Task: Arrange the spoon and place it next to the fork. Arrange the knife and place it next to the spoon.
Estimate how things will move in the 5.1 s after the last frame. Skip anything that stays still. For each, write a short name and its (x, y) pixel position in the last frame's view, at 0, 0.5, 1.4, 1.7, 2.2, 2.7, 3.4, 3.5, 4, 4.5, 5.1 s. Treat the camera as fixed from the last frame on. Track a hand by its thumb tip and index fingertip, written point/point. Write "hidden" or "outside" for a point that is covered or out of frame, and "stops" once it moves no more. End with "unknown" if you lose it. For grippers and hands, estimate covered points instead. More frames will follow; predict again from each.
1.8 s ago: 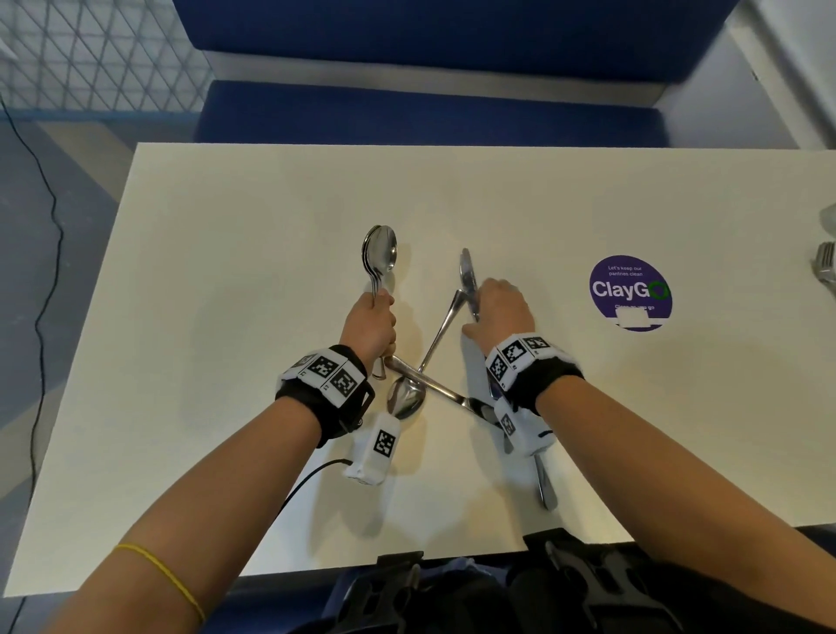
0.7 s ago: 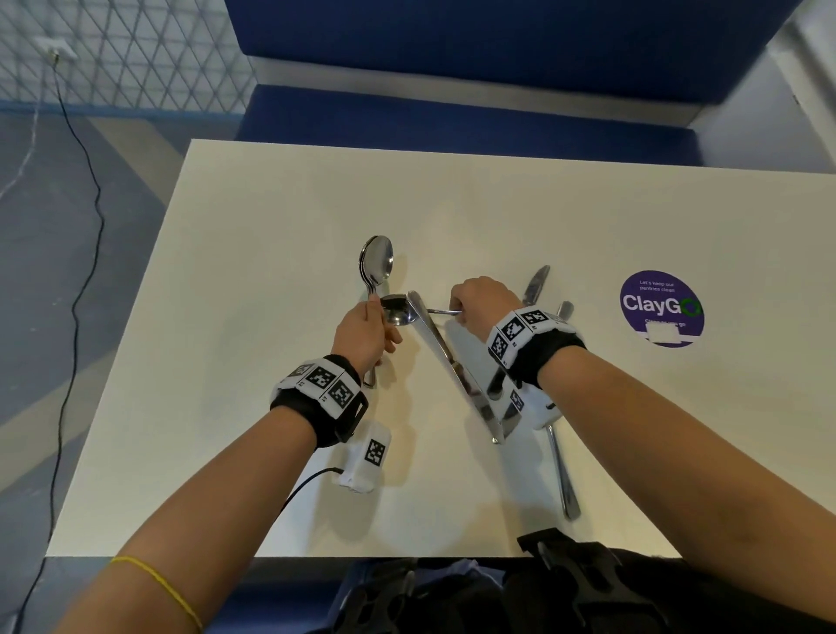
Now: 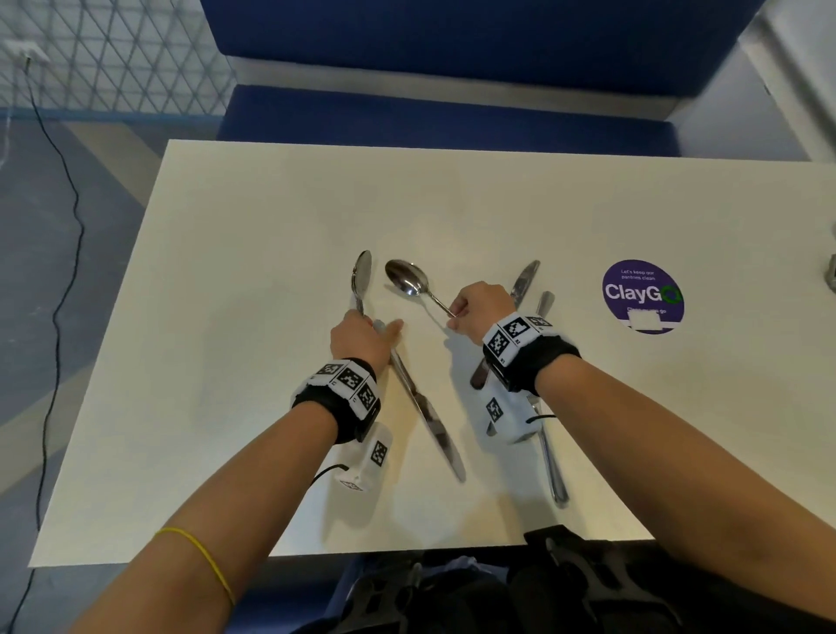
bunch of steel spoons: (361, 309) (366, 307) (517, 290) (661, 282) (780, 298) outside outside outside outside stops
steel spoon: (440, 303) (411, 288) hidden hidden hidden hidden hidden hidden hidden hidden hidden
steel table knife: (504, 323) (504, 323) (504, 323) (504, 323) (504, 323) (504, 323) (504, 323) (504, 323) (504, 323) (507, 317) (471, 271)
steel table knife: (519, 363) (519, 363) (519, 363) (519, 363) (519, 363) (519, 363) (519, 363) (519, 363) (519, 363) (531, 374) (528, 371)
left hand: (396, 316)/(367, 324) (366, 294)/(384, 320) (512, 280)/(535, 289) (657, 270)/(675, 285) (774, 289)/(768, 296) (825, 319)/(822, 321) outside outside (657, 286)/(638, 273) (507, 330)/(503, 334) (474, 275)/(476, 296)
right hand: (450, 320)/(451, 315) (406, 309)/(410, 305) (514, 308)/(506, 272) (648, 307)/(651, 261) (771, 320)/(763, 324) outside outside/(819, 328) outside/(827, 333) (702, 304)/(689, 299) (544, 330)/(520, 326) (535, 335)/(519, 335)

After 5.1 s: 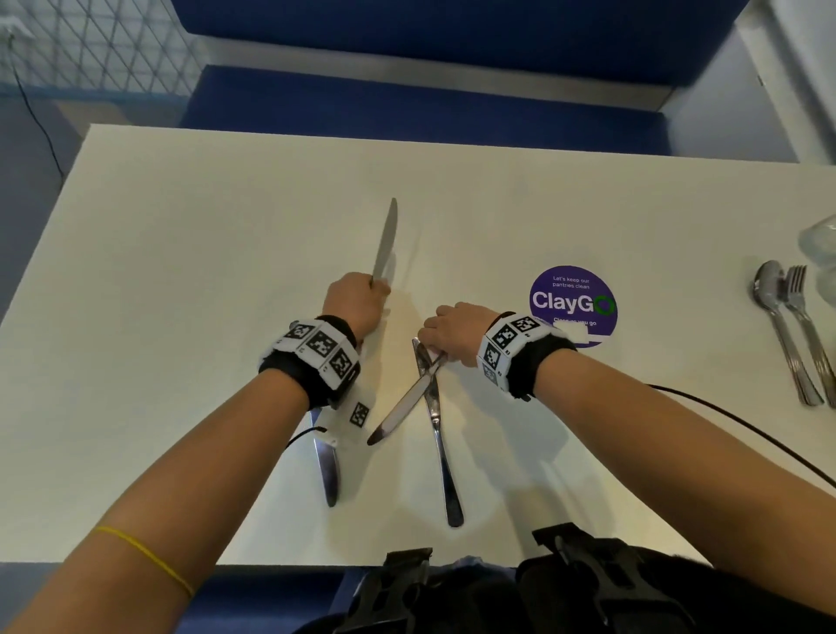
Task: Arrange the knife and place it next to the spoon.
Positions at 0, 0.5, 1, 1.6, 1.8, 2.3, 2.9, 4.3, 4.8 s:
steel table knife: (376, 275) (362, 295) (368, 341) (375, 390) (359, 389) (268, 349) (219, 339) (468, 293) (609, 289)
steel table knife: (321, 431) (321, 431) (321, 431) (321, 431) (321, 431) (321, 431) (298, 362) (471, 312) (615, 302)
steel table knife: (419, 386) (407, 292) (379, 354) (386, 406) (368, 402) (266, 355) (213, 345) hidden hidden
steel table knife: (436, 429) (436, 429) (436, 429) (452, 420) (431, 380) (286, 346) (231, 341) hidden hidden
left hand: (380, 279)/(385, 300) (373, 304)/(387, 307) (388, 342)/(399, 348) (395, 383)/(406, 399) (377, 383)/(388, 392) (286, 341)/(304, 359) (249, 342)/(248, 358) (474, 290)/(492, 309) (616, 292)/(613, 315)
right hand: (446, 344)/(432, 343) (411, 323)/(410, 308) (412, 377)/(440, 382) (444, 424)/(466, 427) (428, 381)/(432, 385) (298, 343)/(304, 335) (291, 361)/(296, 359) (483, 346)/(464, 333) (610, 343)/(617, 345)

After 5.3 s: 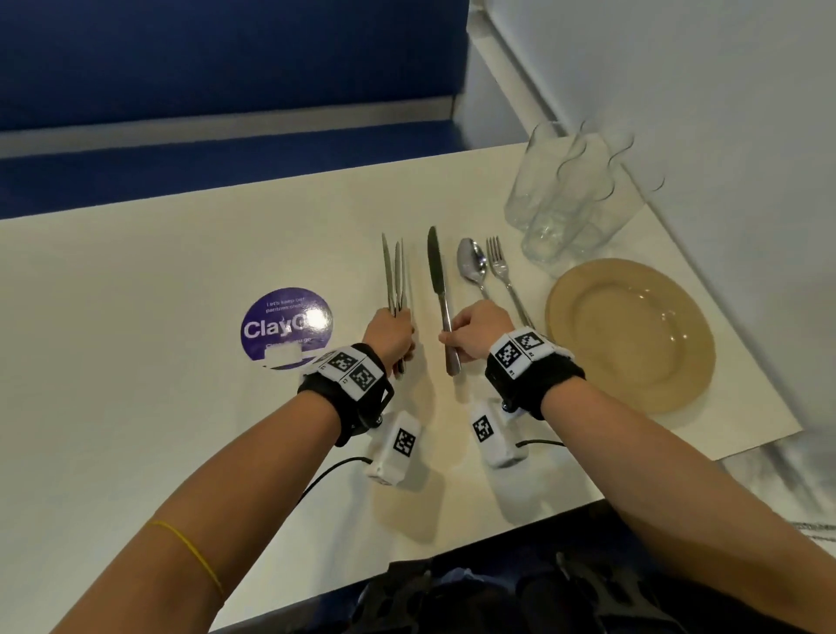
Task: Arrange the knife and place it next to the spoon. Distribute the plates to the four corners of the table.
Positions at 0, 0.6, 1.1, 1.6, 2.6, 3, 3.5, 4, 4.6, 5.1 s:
steel table knife: (392, 305) (440, 318) (437, 311) (432, 314) (442, 310) stops
steel table knife: (443, 301) (464, 308) stops
tan dinner plate: (630, 335) (630, 335) (630, 335) (630, 335) (630, 335) (614, 329) (599, 332) (409, 316) (382, 305) (285, 357)
tan dinner plate: hidden hidden hidden hidden hidden hidden hidden hidden (320, 425) (320, 451)
left hand: (405, 307)/(409, 325) (454, 326)/(439, 337) (462, 323)/(444, 331) (440, 324)/(435, 341) (455, 314)/(435, 303) (571, 339)/(540, 301) (551, 344)/(533, 332) (314, 349)/(323, 347) (230, 406)/(235, 400) (175, 413)/(195, 413)
right hand: (438, 336)/(443, 339) (460, 345)/(468, 333) (473, 346)/(477, 321) (466, 339)/(475, 318) (487, 306)/(494, 290) (633, 321)/(657, 289) (661, 351)/(697, 348) (467, 336)/(489, 302) (428, 303)/(459, 278) (325, 335)/(345, 317)

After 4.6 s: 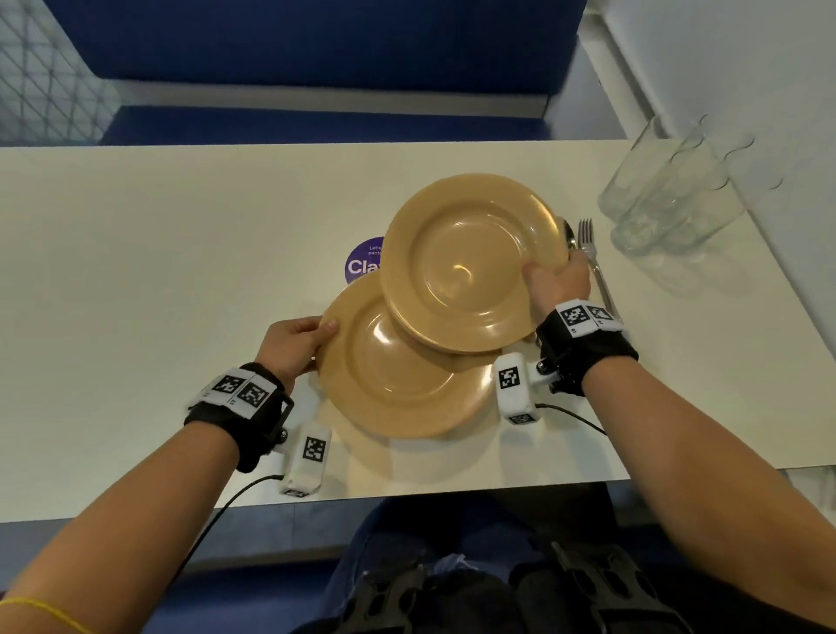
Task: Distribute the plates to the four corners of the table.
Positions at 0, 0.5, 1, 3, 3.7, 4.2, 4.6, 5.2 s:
tan dinner plate: (474, 263) (380, 291) (198, 279) (373, 193) stops
tan dinner plate: (409, 353) (405, 378) stops
tan dinner plate: hidden hidden hidden outside outside outside outside (31, 409)
tan dinner plate: hidden hidden hidden (212, 221) (125, 206) (95, 194) stops
left hand: (339, 319)/(339, 318) (291, 318)/(306, 322) (93, 281)/(120, 280) (136, 231)/(144, 232) (49, 221)/(64, 218) (29, 227)/(15, 200) (8, 228)/outside outside
right hand: (530, 258)/(559, 242) (431, 271)/(448, 261) (234, 256)/(250, 247) (391, 224)/(390, 230) (167, 218)/(201, 195) (135, 215)/(168, 186) (104, 216)/(138, 197) (93, 351)/(94, 328)

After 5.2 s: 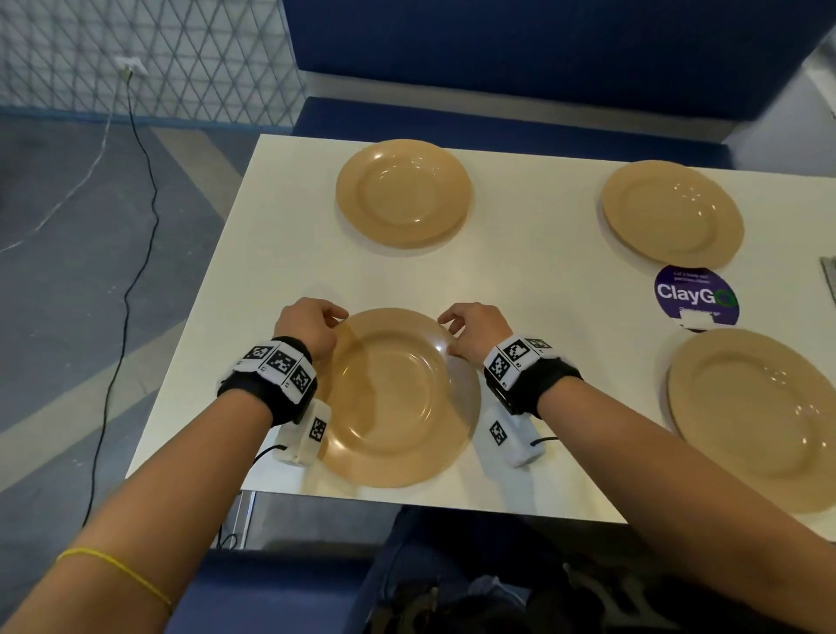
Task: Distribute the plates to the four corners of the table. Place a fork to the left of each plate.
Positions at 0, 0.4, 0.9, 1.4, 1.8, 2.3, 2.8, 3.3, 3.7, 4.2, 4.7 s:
tan dinner plate: (673, 214) (673, 214) (673, 214) (673, 214) (673, 214) (673, 214) (671, 214) (686, 213) (700, 211) (692, 212) (692, 212)
tan dinner plate: (760, 418) (760, 418) (760, 418) (760, 418) (749, 424) (756, 434) stops
tan dinner plate: (393, 396) (392, 402) (376, 397) stops
left hand: (335, 330)/(345, 315) (326, 339)/(341, 323) (399, 304)/(403, 281) (648, 325)/(642, 307) (686, 355)/(685, 341) (690, 337)/(678, 320) (640, 239)/(599, 216) (647, 232)/(617, 206) (668, 223)/(629, 195) outside outside
right hand: (450, 348)/(438, 325) (452, 350)/(437, 330) (465, 314)/(465, 299) (690, 313)/(684, 300) (780, 356)/(761, 337) (778, 351)/(762, 332) (745, 251)/(765, 234) (744, 253)/(765, 234) (763, 247)/(790, 231) outside outside

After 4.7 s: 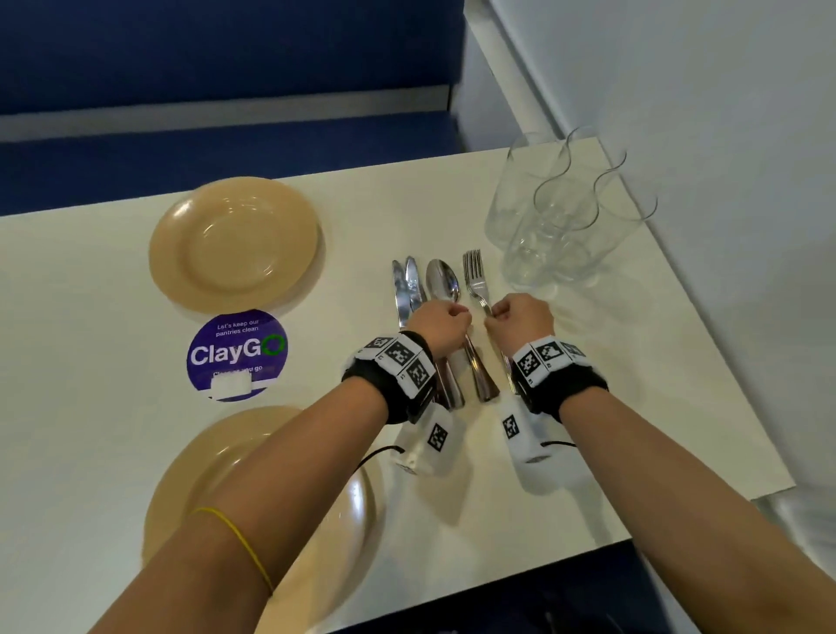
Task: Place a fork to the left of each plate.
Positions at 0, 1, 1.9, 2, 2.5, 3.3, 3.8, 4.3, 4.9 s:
bunch of steel forks: (492, 320) (160, 397) (174, 439) (174, 440) (168, 447) outside outside outside outside
steel fork: hidden (61, 476) (108, 576) (109, 577) (107, 580) (71, 589) stops
left hand: (468, 315)/(478, 328) (84, 443)/(82, 455) (136, 545)/(125, 532) (136, 547)/(125, 532) (134, 543)/(118, 532) outside outside outside outside
right hand: (488, 319)/(490, 318) (150, 403)/(151, 398) (148, 450)/(174, 421) (146, 449)/(173, 420) (140, 459)/(167, 428) outside outside outside outside

